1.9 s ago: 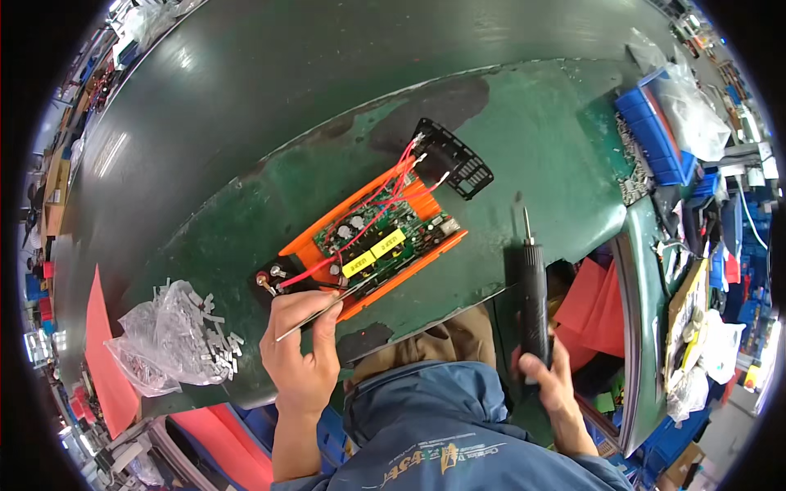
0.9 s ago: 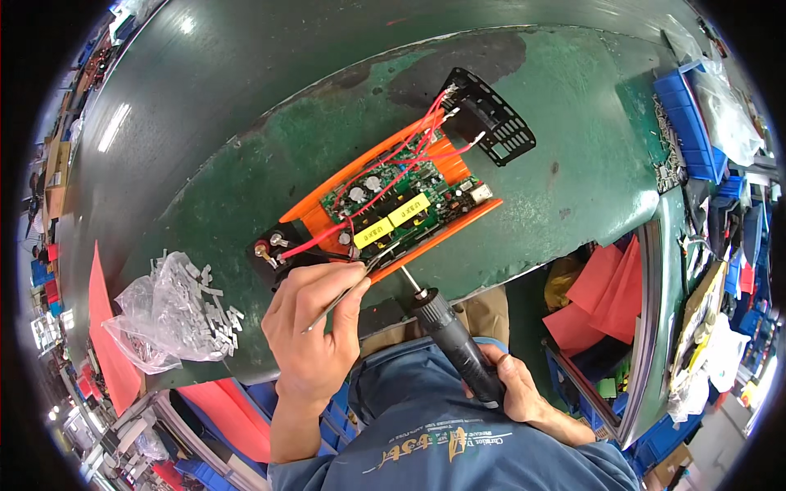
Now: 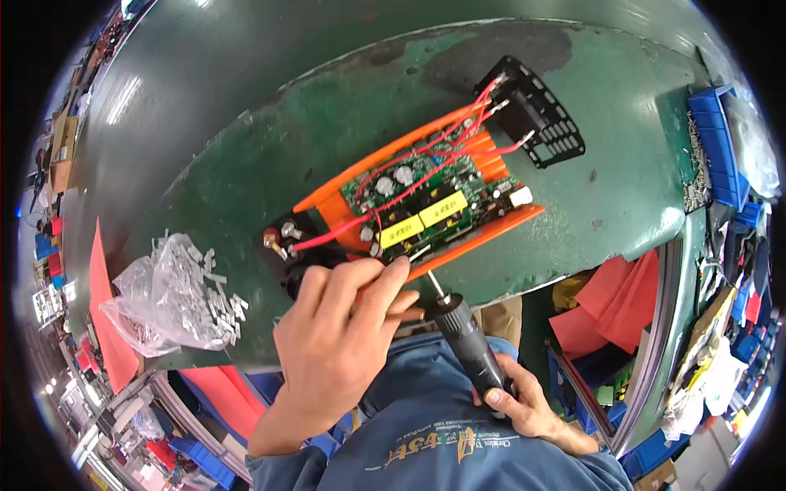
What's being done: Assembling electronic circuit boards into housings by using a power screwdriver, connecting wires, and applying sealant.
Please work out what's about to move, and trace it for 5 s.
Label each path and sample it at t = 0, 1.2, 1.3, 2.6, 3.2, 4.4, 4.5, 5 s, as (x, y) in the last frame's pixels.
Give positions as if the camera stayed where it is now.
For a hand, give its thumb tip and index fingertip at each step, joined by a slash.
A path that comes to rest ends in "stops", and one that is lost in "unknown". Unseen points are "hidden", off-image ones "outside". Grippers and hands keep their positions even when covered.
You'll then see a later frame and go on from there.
orange housing with circuit board and wired black end panels: (418, 203) (428, 202) (420, 200) (428, 192) (434, 216) (405, 189) (406, 167) (433, 201)
black power screwdriver: (469, 344) (550, 321) (558, 314) (615, 131) stops
metal tweezers: (405, 313) (386, 170) (389, 165) hidden (332, 251) (339, 229) (345, 182) (405, 167)
left hand: (386, 299)/(395, 265) (360, 165)/(345, 165) (361, 162)/(343, 166) (328, 224)/(288, 176) (320, 198)/(304, 137) (355, 223)/(332, 235) (340, 181)/(322, 186) (385, 169)/(411, 140)
right hand: (480, 395)/(472, 365) (560, 363)/(530, 337) (563, 358)/(542, 327) (497, 257)/(478, 236) (504, 289)/(475, 266) (521, 208)/(517, 193) (496, 252)/(493, 233) (607, 196)/(639, 159)

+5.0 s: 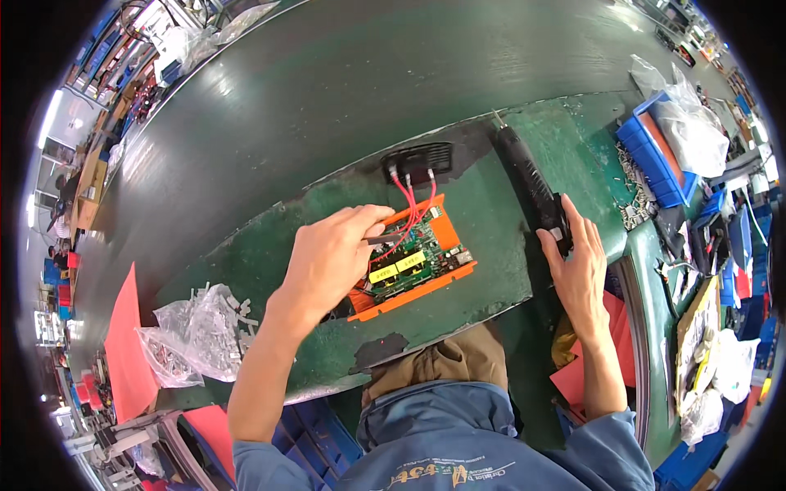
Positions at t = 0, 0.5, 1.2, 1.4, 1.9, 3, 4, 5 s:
orange housing with circuit board and wired black end panels: (403, 259) (398, 252) (402, 253) (402, 252) (401, 253) (399, 262) (400, 259) (400, 230)
black power screwdriver: (536, 184) (503, 347) (433, 372) (434, 380) (430, 375) (435, 375) (431, 382) (569, 189)
metal tweezers: (383, 238) (388, 333) (384, 328) (383, 325) (391, 329) (401, 337) (396, 338) (341, 226)
left hand: (371, 240)/(385, 221) (386, 307)/(390, 290) (381, 307)/(385, 291) (382, 306)/(386, 289) (384, 310)/(386, 293) (373, 324)/(387, 296) (373, 321)/(393, 292) (337, 224)/(336, 212)
right hand: (544, 238)/(563, 200) (479, 411)/(490, 375) (461, 394)/(436, 392) (475, 383)/(420, 410) (429, 421)/(437, 402) (435, 419)/(447, 390) (464, 393)/(426, 405) (526, 329)/(527, 343)

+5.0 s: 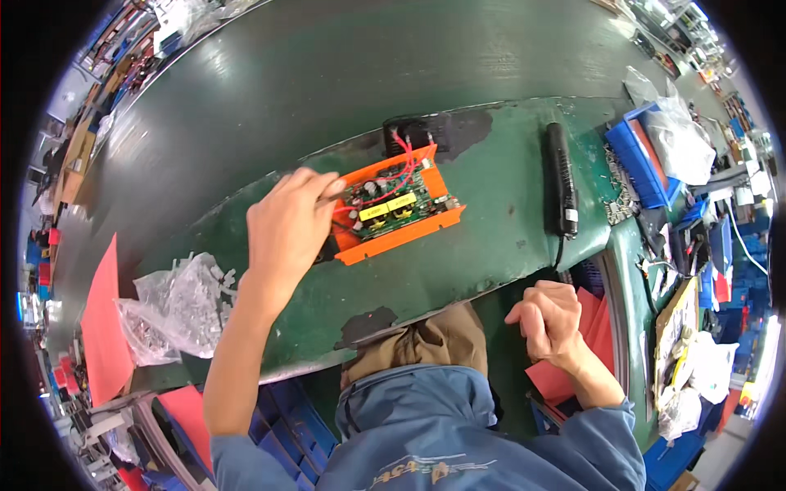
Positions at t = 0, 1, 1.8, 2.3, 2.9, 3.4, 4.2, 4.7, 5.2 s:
orange housing with circuit board and wired black end panels: (391, 205) (425, 220) (389, 232) (381, 241) (386, 236) stops
black power screwdriver: (561, 180) (561, 180) (561, 180) (561, 180) (561, 180) (550, 211) (435, 358) (430, 349) (438, 355)
metal tweezers: (334, 196) hidden hidden hidden (284, 289) stops
small metal clamp strip: hidden hidden hidden hidden hidden (226, 277) (383, 266) stops
left hand: (330, 195)/(330, 183) (324, 233)/(310, 230) (336, 264)/(301, 234) (314, 232)/(284, 210) (233, 287)/(225, 276) (218, 285)/(214, 277) (368, 280)/(371, 262) (370, 272)/(369, 263) (374, 280)/(374, 270)
right hand: (514, 306)/(514, 321) (431, 288)/(428, 261) (442, 277)/(426, 258) (439, 265)/(422, 252) (529, 247)/(527, 232) (558, 267)/(584, 221) (443, 408)/(447, 369) (445, 395)/(436, 375) (477, 359)/(425, 385)

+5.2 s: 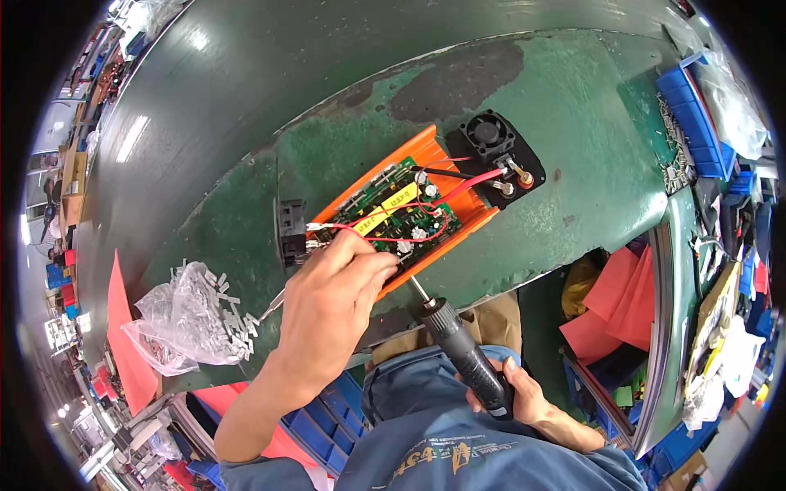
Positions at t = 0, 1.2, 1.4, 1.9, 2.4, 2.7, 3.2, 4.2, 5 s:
black power screwdriver: (467, 354) (473, 358) (522, 325) (555, 245) (531, 304) (475, 341) (449, 354) (451, 361) (452, 368)
small metal clamp strip: hidden hidden hidden hidden (234, 293) (237, 293) (346, 286) (379, 275) hidden
left hand: (384, 278)/(384, 266) (369, 290)/(380, 262) (331, 305)/(338, 286) (200, 333)/(190, 319) (224, 315)/(218, 298) (232, 300)/(226, 295) (324, 298)/(328, 283) (361, 289)/(360, 277) (361, 317)/(370, 287)
right hand: (511, 356)/(453, 376) (503, 375)/(471, 380) (508, 387)/(518, 351) (554, 305)/(574, 268) (517, 358)/(518, 331) (474, 391)/(487, 369) (469, 391)/(467, 365) (491, 370)/(457, 378) (484, 363)/(430, 395)

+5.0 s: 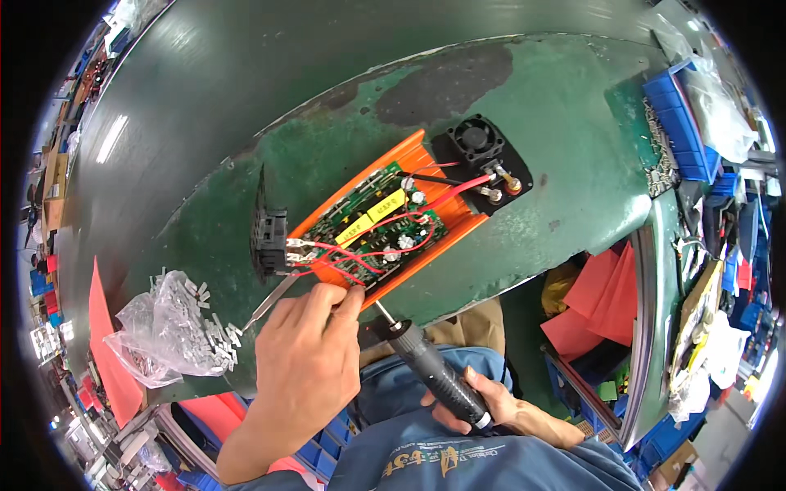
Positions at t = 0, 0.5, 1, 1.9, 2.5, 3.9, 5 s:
orange housing with circuit board and wired black end panels: (383, 222) (286, 68) (101, 184) stops
black power screwdriver: (436, 372) (489, 332) (565, 120) (592, 136) stops
left hand: (344, 327)/(353, 296) (218, 140)/(211, 134) (398, 158)/(396, 138) (400, 182)/(403, 168) (402, 193)/(385, 148) (412, 361)/(402, 349) (480, 289)/(469, 289)
right hand: (468, 365)/(416, 399) (518, 358)/(490, 347) (578, 163)/(589, 141) (525, 200)/(524, 195) (488, 229)/(495, 231) (621, 282)/(602, 280) (663, 223)/(644, 230)

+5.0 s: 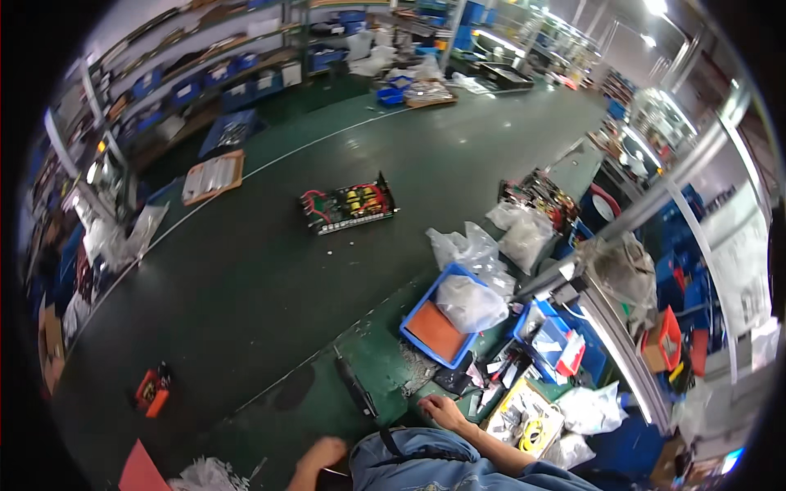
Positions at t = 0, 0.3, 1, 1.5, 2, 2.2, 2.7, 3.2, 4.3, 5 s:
large green circuit board with yellow transformers: (349, 205) (349, 205) (349, 205) (323, 221) (322, 234) (314, 244) (307, 307) (328, 441) (291, 431) (297, 430)
left hand: (340, 453)/(339, 453) (330, 381)/(328, 374) (326, 355)/(322, 344) (328, 357)/(321, 345) (330, 356)/(319, 345) (329, 352)/(318, 343) (294, 384)/(307, 376) (362, 488)/(370, 474) (279, 419)/(294, 416) (285, 424)/(292, 415)
right hand: (420, 402)/(416, 406) (419, 384)/(419, 386) (371, 229)/(375, 230) (350, 210)/(355, 197) (359, 232)/(365, 219) (357, 245)/(365, 237) (340, 248)/(338, 243) (295, 405)/(289, 406) (329, 464)/(326, 463) (294, 414)/(296, 419)

